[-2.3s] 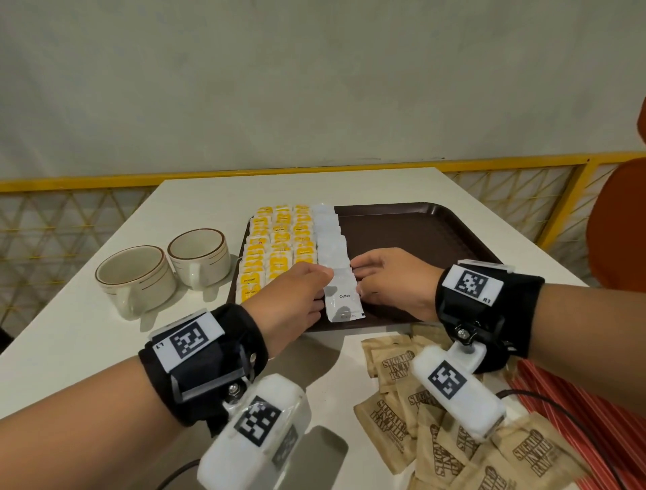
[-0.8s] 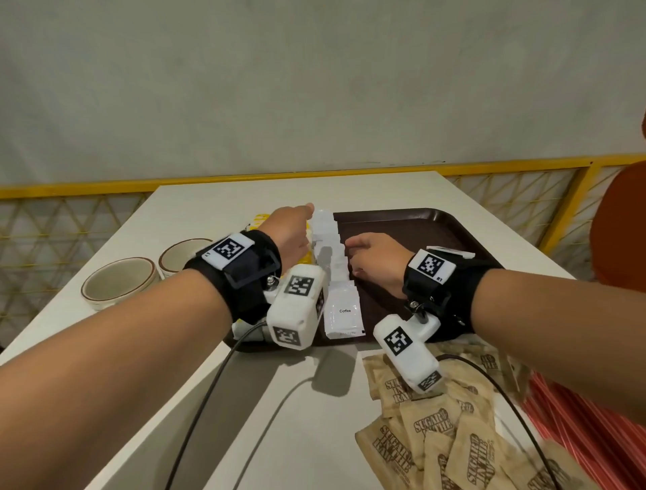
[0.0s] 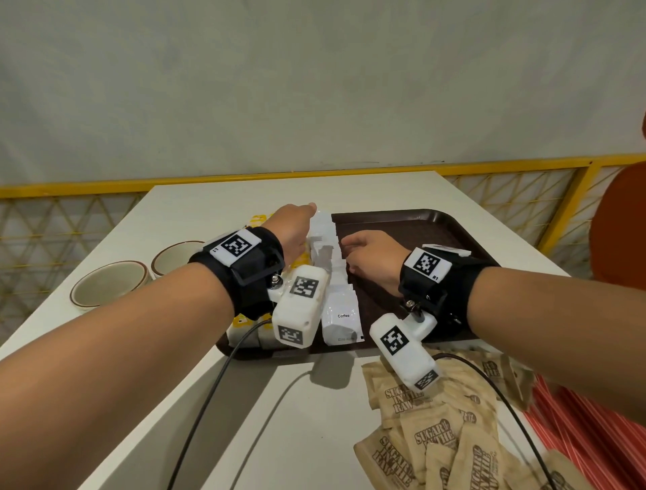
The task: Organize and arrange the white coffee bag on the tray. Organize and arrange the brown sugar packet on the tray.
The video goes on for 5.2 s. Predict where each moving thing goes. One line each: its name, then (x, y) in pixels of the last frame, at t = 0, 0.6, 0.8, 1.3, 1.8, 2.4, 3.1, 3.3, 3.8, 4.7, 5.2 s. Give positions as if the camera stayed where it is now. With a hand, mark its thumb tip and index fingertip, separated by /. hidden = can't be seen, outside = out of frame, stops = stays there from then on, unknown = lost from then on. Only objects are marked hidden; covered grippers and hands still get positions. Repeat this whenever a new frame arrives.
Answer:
bunch of brown sugar packets: (439, 424) (439, 424) (439, 424) (439, 424) (439, 424) (439, 424) (439, 424) (439, 424) (441, 407) (374, 306) (351, 340)
left hand: (316, 207)/(315, 218) (317, 208)/(319, 219) (311, 202)/(316, 214) (322, 236)/(327, 250) (321, 251)/(328, 259) (320, 269)/(328, 270) (316, 267)/(318, 264) (394, 431)/(403, 390) outside/(480, 469) (317, 339)/(323, 337) (293, 336)/(283, 324)
right hand: (351, 264)/(338, 250) (348, 252)/(339, 246) (344, 253)/(332, 243) (349, 283)/(342, 277) (352, 304)/(349, 287) (355, 309)/(356, 295) (366, 298)/(349, 275) (441, 387)/(409, 335) (445, 421)/(422, 354) (377, 310)/(367, 289) (366, 357)/(348, 328)

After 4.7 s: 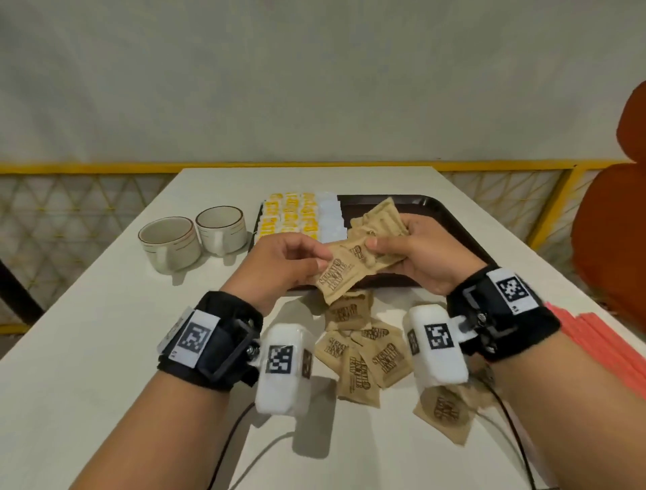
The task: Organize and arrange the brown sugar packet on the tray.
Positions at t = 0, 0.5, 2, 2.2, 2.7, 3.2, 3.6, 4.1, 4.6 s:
bunch of brown sugar packets: (365, 248) (347, 269) (346, 260) (346, 269) (348, 264) (347, 263) (354, 263) (352, 256) (334, 279)
left hand: (323, 264)/(328, 259) (306, 261)/(300, 252) (310, 257)/(319, 249) (324, 254)/(339, 258) (320, 263)/(326, 257) (315, 271)/(316, 251) (336, 273)/(331, 271) (304, 254)/(300, 257) (297, 245)/(337, 271)
right hand: (366, 244)/(360, 233) (356, 268)/(345, 254) (351, 254)/(343, 241) (338, 270)/(336, 249) (343, 261)/(338, 247) (348, 258)/(332, 246) (342, 265)/(332, 255) (360, 241)/(349, 238) (331, 278)/(319, 265)

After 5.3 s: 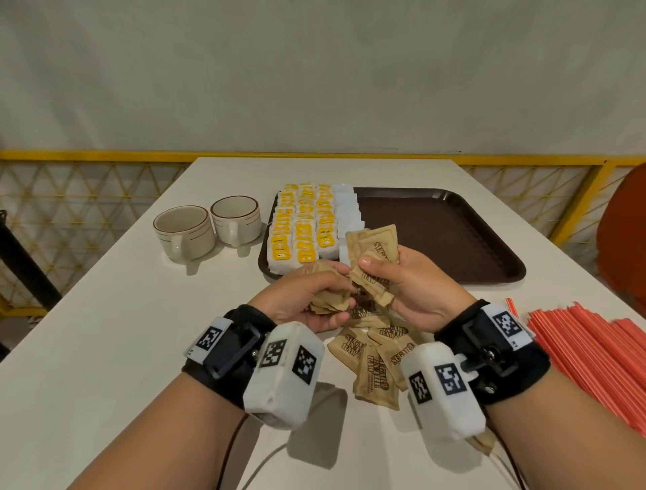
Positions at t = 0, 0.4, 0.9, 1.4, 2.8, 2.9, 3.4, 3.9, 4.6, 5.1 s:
bunch of brown sugar packets: (358, 271) (357, 263) (345, 252) (352, 271) (347, 279) (346, 280) (328, 267) (324, 262) (332, 269) (333, 271)
left hand: (351, 280)/(354, 269) (347, 266)/(343, 265) (319, 245)/(316, 248) (338, 248)/(351, 260) (343, 244)/(361, 252) (341, 241)/(363, 254) (310, 224)/(341, 244) (292, 214)/(350, 242) (304, 227)/(350, 252) (303, 220)/(358, 252)
right hand: (360, 259)/(349, 251) (384, 235)/(368, 233) (390, 227)/(379, 224) (359, 266)/(355, 252) (352, 252)/(359, 254) (354, 250)/(355, 244) (319, 295)/(316, 221) (291, 279)/(306, 224) (326, 295)/(313, 237) (320, 304)/(306, 243)

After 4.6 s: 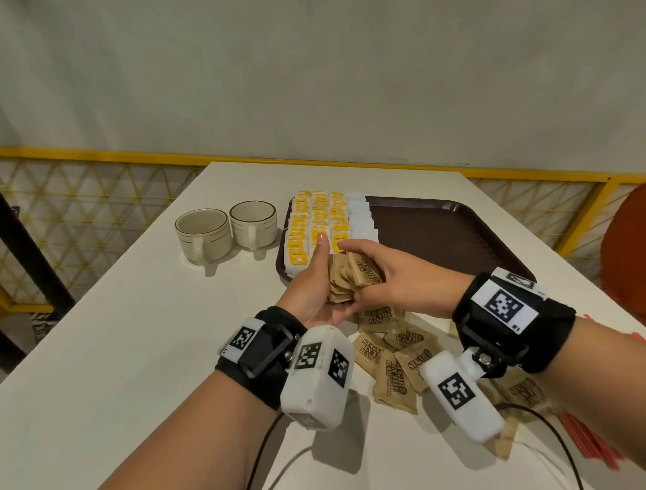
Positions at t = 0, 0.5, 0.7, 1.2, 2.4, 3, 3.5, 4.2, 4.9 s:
bunch of brown sugar packets: (351, 275) (354, 277) (357, 279) (358, 274) (340, 280) (339, 263) (338, 258) (354, 272) (360, 295)
left hand: (326, 234)/(369, 259) (326, 227)/(377, 259) (335, 227)/(372, 255) (348, 239)/(365, 246) (312, 229)/(360, 255) (347, 251)/(361, 237) (368, 269)/(365, 239) (375, 278)/(390, 259) (363, 262)/(404, 280)
right hand: (346, 300)/(333, 243) (342, 309)/(328, 249) (348, 298)/(337, 257) (381, 240)/(369, 236) (329, 312)/(315, 260) (318, 293)/(314, 249) (349, 305)/(324, 237) (370, 271)/(364, 260) (373, 301)/(357, 288)

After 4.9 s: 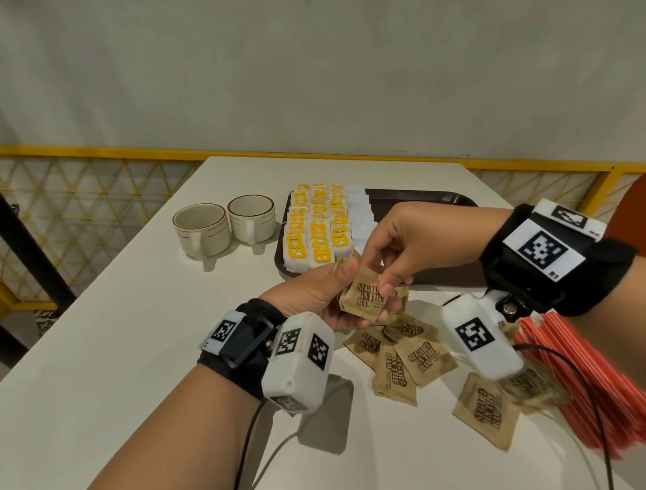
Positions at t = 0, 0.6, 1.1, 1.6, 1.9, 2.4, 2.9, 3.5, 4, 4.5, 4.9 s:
bunch of brown sugar packets: (358, 288) (345, 266) (321, 204) hidden hidden hidden hidden (373, 142) (375, 143) (375, 168) (375, 179)
brown sugar packet: hidden hidden (406, 179) (393, 179) (388, 184) (383, 193) (379, 193) (388, 172) stops
brown sugar packet: hidden hidden hidden hidden hidden hidden hidden hidden (384, 146) (389, 195) (388, 202)
left hand: (361, 254)/(403, 273) (373, 266)/(372, 239) (338, 183)/(339, 188) (379, 167)/(376, 171) (378, 172)/(377, 175) (372, 183)/(370, 183) (373, 182)/(372, 183) (380, 105)/(399, 140) (377, 120)/(384, 127) (383, 180)/(381, 181) (375, 185)/(374, 185)
right hand: (372, 294)/(356, 281) (358, 289)/(359, 273) (407, 181)/(406, 181) (393, 184)/(393, 186) (388, 188)/(390, 188) (387, 199)/(395, 190) (386, 201)/(394, 191) (378, 149)/(383, 134) (383, 147)/(391, 141) (389, 198)/(392, 192) (387, 203)/(395, 196)

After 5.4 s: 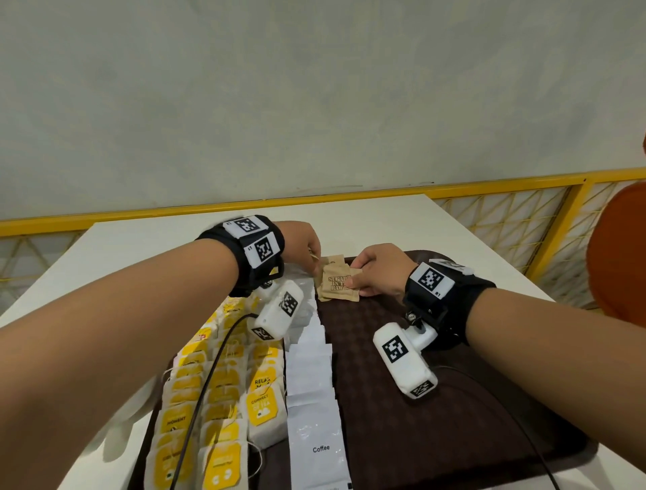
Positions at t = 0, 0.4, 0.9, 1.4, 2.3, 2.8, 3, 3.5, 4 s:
bunch of brown sugar packets: hidden hidden hidden hidden hidden hidden hidden (284, 227) (308, 243)
brown sugar packet: (340, 283) (339, 282) (335, 292) (333, 293) (335, 294) (334, 290) (334, 290) (334, 296) (334, 296)
left hand: (322, 270)/(316, 267) (320, 260)/(319, 259) (318, 258)/(316, 259) (298, 247)/(298, 251) (325, 271)/(322, 264) (323, 271)/(321, 266) (324, 261)/(321, 259) (299, 212)/(309, 211) (316, 213)/(335, 223)
right hand: (345, 285)/(352, 274) (351, 281)/(350, 267) (343, 287)/(345, 270) (344, 287)/(343, 275) (341, 285)/(345, 271) (346, 285)/(345, 266) (345, 290)/(345, 268) (345, 252)/(340, 240) (311, 230)/(309, 232)

